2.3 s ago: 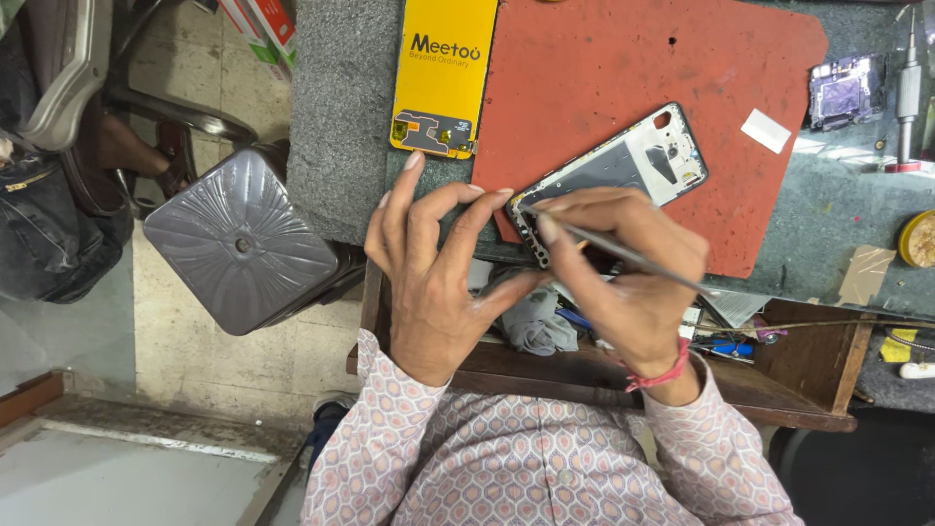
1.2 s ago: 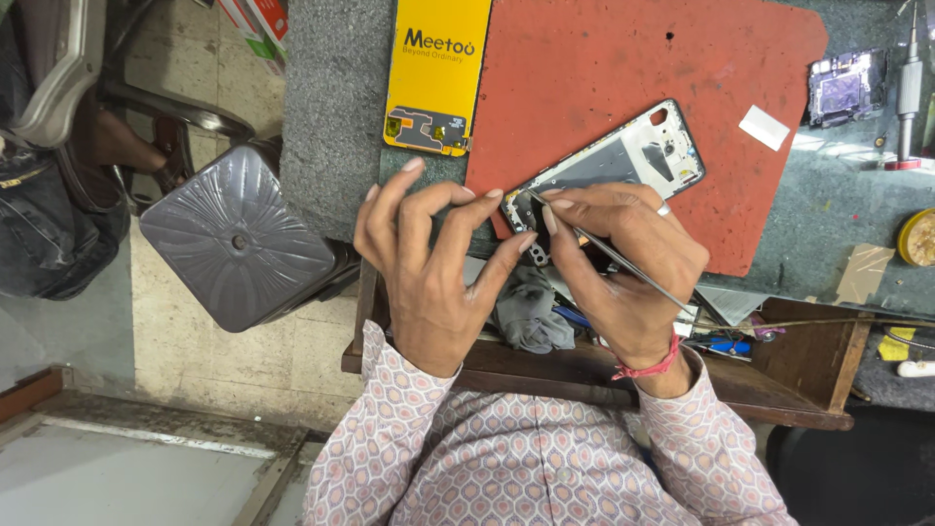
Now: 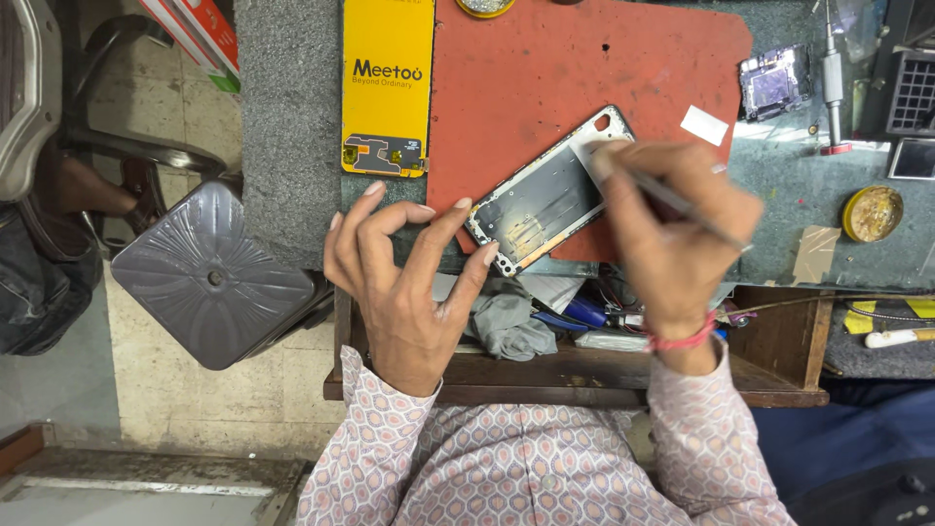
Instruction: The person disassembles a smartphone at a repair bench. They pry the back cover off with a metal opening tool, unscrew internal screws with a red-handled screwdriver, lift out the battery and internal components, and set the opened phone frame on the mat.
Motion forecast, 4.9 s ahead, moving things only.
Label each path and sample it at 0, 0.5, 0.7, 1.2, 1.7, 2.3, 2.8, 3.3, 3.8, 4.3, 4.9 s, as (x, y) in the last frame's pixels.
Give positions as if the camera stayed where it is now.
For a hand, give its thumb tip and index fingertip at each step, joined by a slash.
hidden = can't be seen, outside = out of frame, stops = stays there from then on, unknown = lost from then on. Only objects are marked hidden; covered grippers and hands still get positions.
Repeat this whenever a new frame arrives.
opened smartphone frame: (552, 191) (558, 189) (561, 190) (562, 188) (563, 187) (561, 184) (570, 170) (573, 170) (575, 195) (612, 235) (631, 221)
metal tweezers: (669, 199) (641, 215) (699, 181) (678, 189) (688, 179) (688, 164) (714, 125) (728, 112) (751, 192) (729, 350) (870, 342)
left hand: (491, 253)/(464, 211) (493, 253)/(467, 211) (494, 254)/(468, 213) (496, 254)/(470, 211) (497, 253)/(469, 212) (498, 247)/(479, 204) (583, 233)/(552, 152) (588, 231)/(554, 148) (586, 249)/(551, 167) (610, 226)/(570, 211) (619, 258)/(616, 220)
right hand: (592, 164)/(602, 173) (607, 164)/(616, 157) (629, 149)/(640, 146) (617, 156)/(628, 147) (626, 147)/(631, 137) (613, 143)/(622, 135) (627, 115)/(633, 102) (635, 108)/(647, 91) (677, 159)/(688, 160) (728, 304)/(713, 277) (797, 296)/(815, 289)

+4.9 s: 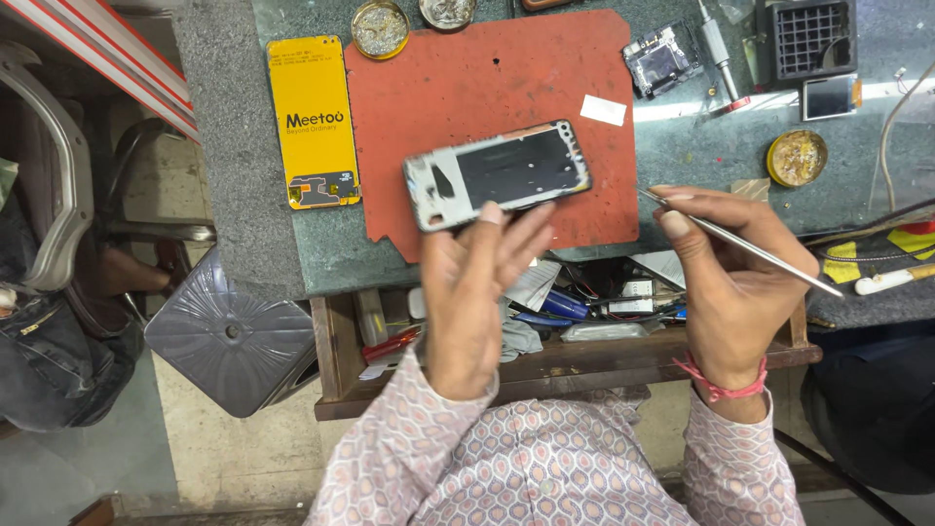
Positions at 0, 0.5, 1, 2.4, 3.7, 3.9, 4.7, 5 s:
opened smartphone frame: (497, 175) (484, 152) (452, 113) (454, 113) (456, 134) (459, 139) (464, 145) (481, 140)
metal tweezers: (742, 244) (571, 233) (432, 168) (446, 160) (592, 114) (588, 133) (602, 195) (603, 194)
left hand: (490, 210)/(497, 181) (451, 218)/(404, 156) (412, 194)/(349, 108) (416, 196)/(354, 110) (428, 197)/(363, 128) (432, 202)/(363, 131) (441, 209)/(372, 143) (504, 185)/(439, 88)
right hand: (670, 215)/(685, 206) (516, 215)/(518, 191) (399, 155)/(390, 130) (405, 141)/(400, 121) (540, 85)/(546, 79) (545, 95)/(551, 98) (565, 152)/(573, 156) (568, 150)/(575, 142)

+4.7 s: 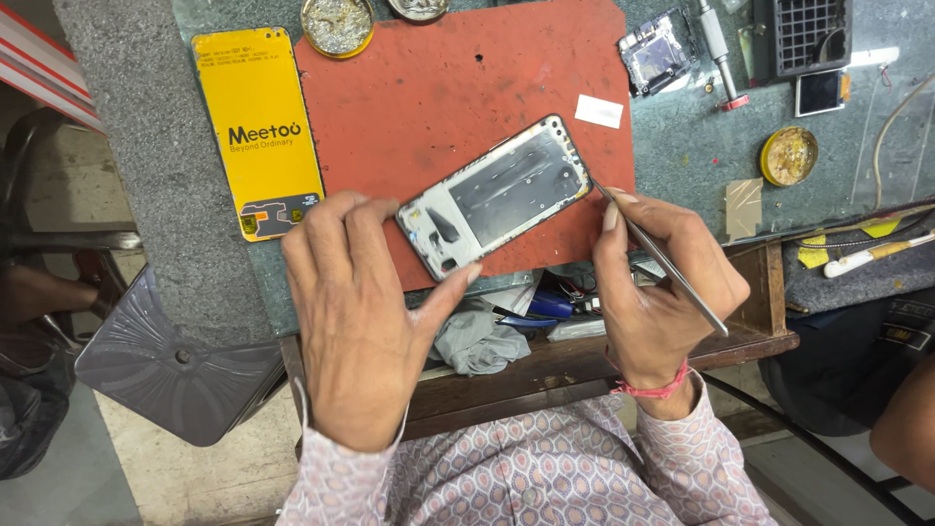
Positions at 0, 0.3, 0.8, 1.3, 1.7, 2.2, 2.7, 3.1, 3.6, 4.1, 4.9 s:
opened smartphone frame: (495, 199) (511, 197) (531, 184) (530, 186) (531, 186) (534, 185) (542, 180) (543, 180) (542, 180) (552, 174) (557, 189)
metal tweezers: (660, 259) (660, 256) (656, 229) (650, 232) (649, 237) (647, 237) (637, 221) (634, 220) (621, 195) (652, 183) (697, 175)
left hand: (473, 273)/(388, 205) (549, 249)/(476, 145) (579, 200)/(532, 105) (578, 202)/(529, 106) (578, 205)/(529, 110) (573, 207)/(524, 112) (570, 208)/(524, 115) (568, 207)/(522, 116) (561, 211)/(520, 115) (570, 205)/(518, 107) (583, 101)/(562, 93)
right hand: (614, 207)/(623, 212) (614, 202)/(627, 197) (612, 179)/(625, 169) (603, 179)/(615, 175) (604, 182)/(618, 174) (601, 182)/(612, 179) (590, 171)/(601, 163) (588, 167)/(597, 160) (576, 147)/(587, 143) (601, 134)/(612, 135) (641, 134)/(651, 126)

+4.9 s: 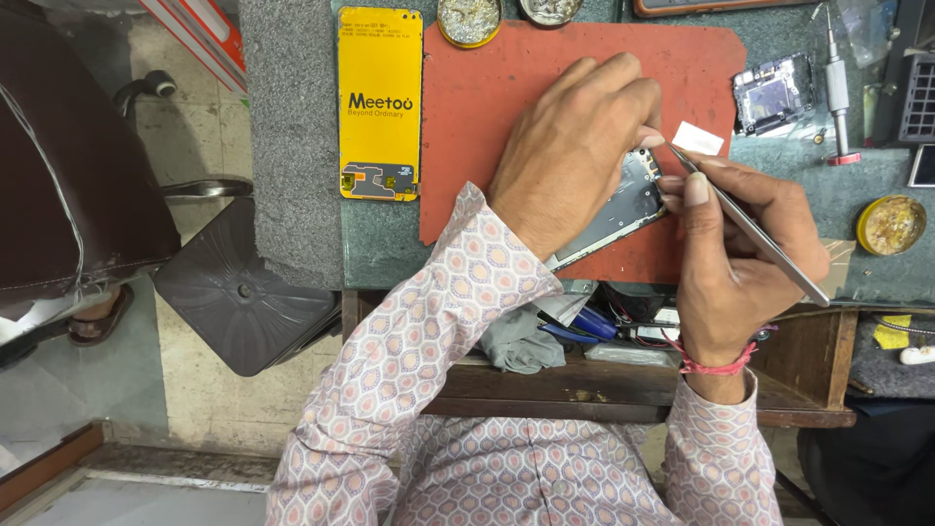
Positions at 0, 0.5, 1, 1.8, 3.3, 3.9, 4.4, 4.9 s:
opened smartphone frame: (611, 213) (622, 214) (572, 215) (572, 215) (572, 215) (572, 215) (572, 215) (577, 206)
metal tweezers: (748, 225) (755, 236) (767, 284) (611, 372) (668, 297) (675, 310) (607, 317) (592, 286)
dark plastic stool: (245, 292) (245, 292) (245, 292) (245, 292) (213, 333) (168, 437) (142, 437) (142, 437)
left hand: (653, 135)/(634, 124) (652, 119)/(637, 101) (470, 275)/(442, 302) (504, 392)/(488, 377) (297, 340)/(265, 298) (304, 398)/(310, 389) (378, 313)/(376, 281) (532, 286)/(480, 206)
right hand: (702, 176)/(713, 171) (709, 187)/(721, 179) (719, 239)/(733, 230) (541, 380)/(542, 357) (618, 268)/(609, 252) (610, 284)/(616, 267) (548, 278)/(550, 261) (536, 253)/(545, 240)

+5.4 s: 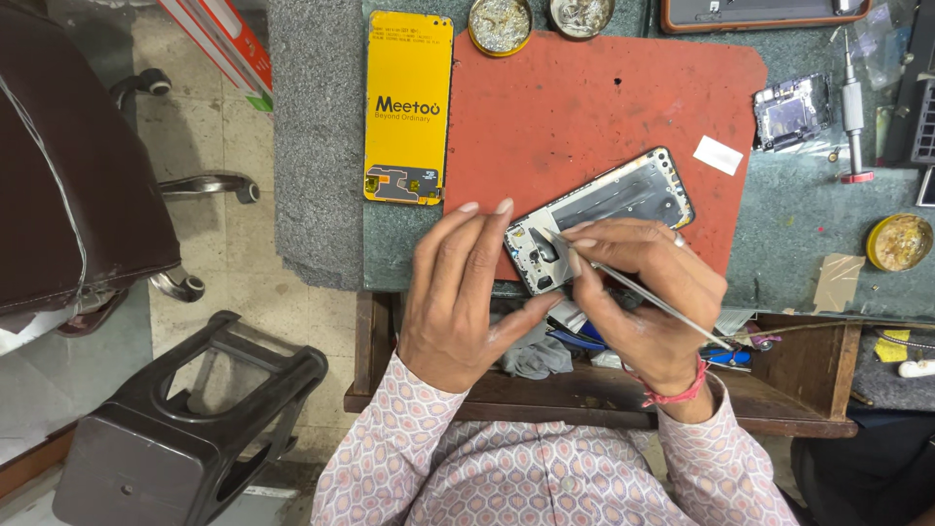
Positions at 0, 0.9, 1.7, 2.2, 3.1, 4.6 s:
opened smartphone frame: (599, 215) (598, 213) (598, 213) (593, 215) (584, 220) (589, 239)
metal tweezers: (637, 291) (633, 285) (626, 285) (597, 297) (585, 297) (737, 246)
left hand: (547, 293)/(497, 205) (513, 235)/(517, 176) (469, 223)/(475, 200) (508, 262)/(487, 222) (521, 310)/(481, 228) (535, 315)/(489, 243)
right hand: (577, 256)/(589, 247) (566, 245)/(579, 238) (562, 249)/(574, 243) (540, 258)/(545, 249) (525, 261)/(531, 250) (673, 197)/(685, 203)

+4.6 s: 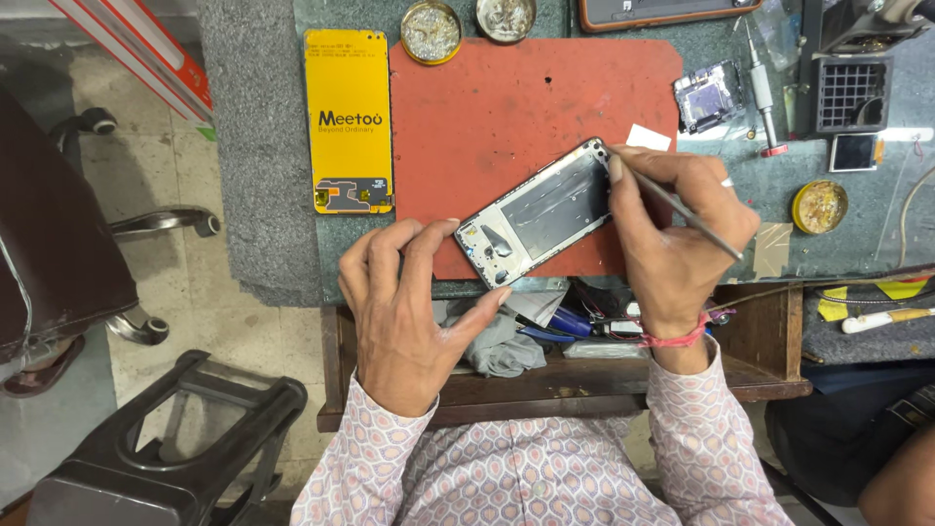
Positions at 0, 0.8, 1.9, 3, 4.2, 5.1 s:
opened smartphone frame: (541, 213) (549, 210) (551, 207) (547, 205) hidden (583, 235)
metal tweezers: (675, 205) (654, 221) (667, 209) (659, 221) (667, 219) (764, 259)
right hand: (613, 166)/(624, 170) (604, 183)/(615, 176) (617, 168)/(627, 163) (623, 172)/(635, 168) (628, 171)/(641, 168) (764, 178)/(717, 157)

